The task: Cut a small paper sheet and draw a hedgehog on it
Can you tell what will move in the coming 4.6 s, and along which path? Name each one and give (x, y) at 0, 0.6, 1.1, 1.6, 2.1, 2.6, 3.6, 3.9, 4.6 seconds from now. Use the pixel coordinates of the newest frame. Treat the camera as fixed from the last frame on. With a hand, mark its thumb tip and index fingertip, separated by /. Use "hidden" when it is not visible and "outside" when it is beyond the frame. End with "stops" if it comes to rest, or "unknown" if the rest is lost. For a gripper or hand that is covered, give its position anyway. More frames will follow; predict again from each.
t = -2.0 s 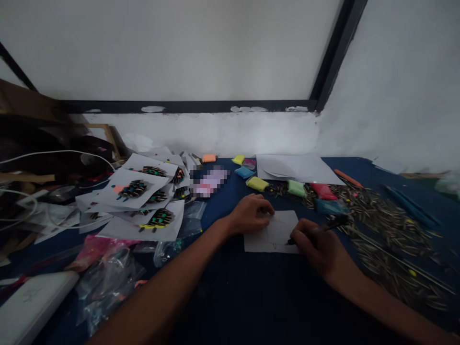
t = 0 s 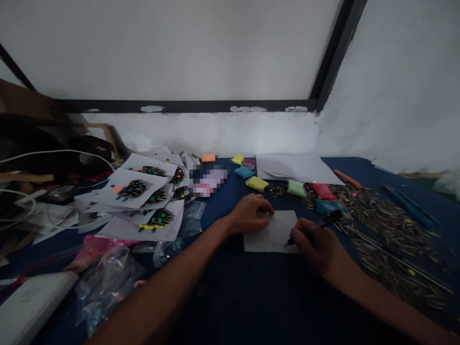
black pen: (315, 228) (319, 225) (328, 223) (331, 222) (314, 219) (296, 214) (295, 222) stops
left hand: (261, 218)/(273, 217) (262, 214)/(272, 212) (262, 213)/(274, 211) (264, 209)/(263, 210) (263, 209)/(264, 211) (263, 208)/(262, 211) (269, 212)/(263, 211) stops
right hand: (291, 229)/(296, 244) (293, 224)/(300, 243) (300, 219)/(308, 244) (301, 218)/(307, 239) (289, 215)/(290, 231) (275, 213)/(278, 229) (272, 220)/(275, 233) stops

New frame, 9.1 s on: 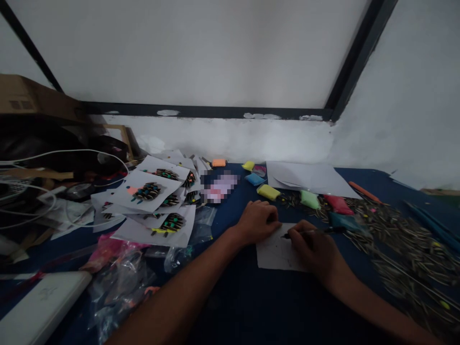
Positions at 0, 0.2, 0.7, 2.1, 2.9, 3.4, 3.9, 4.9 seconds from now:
right hand: (289, 229)/(291, 245) (290, 230)/(292, 244) (291, 227)/(295, 245) (294, 227)/(300, 244) (294, 227)/(297, 244) (295, 227)/(301, 244) (295, 226)/(300, 243) (296, 228)/(298, 240)

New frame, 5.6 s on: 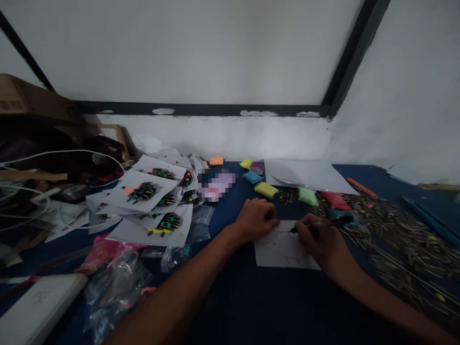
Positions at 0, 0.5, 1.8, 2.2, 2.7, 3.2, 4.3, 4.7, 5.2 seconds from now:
black pen: (321, 224) (321, 224) (327, 226) (325, 226) (325, 226) (330, 226) (328, 227) (330, 229) (315, 232)
right hand: (296, 222)/(301, 237) (295, 222)/(300, 236) (300, 223)/(308, 243) (299, 224)/(307, 242) (299, 225)/(303, 238) (302, 224)/(309, 239) (301, 225)/(306, 239) (300, 226)/(305, 242) (290, 229)/(294, 250)

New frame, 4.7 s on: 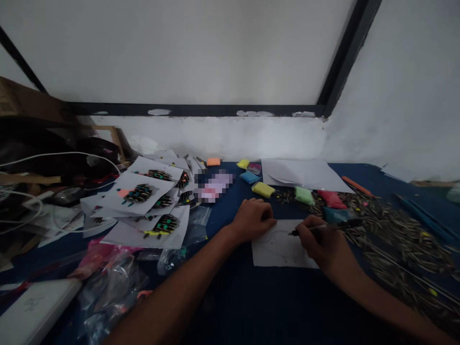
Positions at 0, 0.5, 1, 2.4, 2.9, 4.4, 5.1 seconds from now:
black pen: (326, 227) (311, 231) (310, 232) (311, 230) (312, 230) (314, 231) (316, 228)
right hand: (296, 225)/(302, 241) (286, 228)/(291, 249) (285, 229)/(288, 245) (287, 228)/(288, 241) (286, 229)/(289, 242) (289, 228)/(291, 242) (291, 226)/(294, 241)

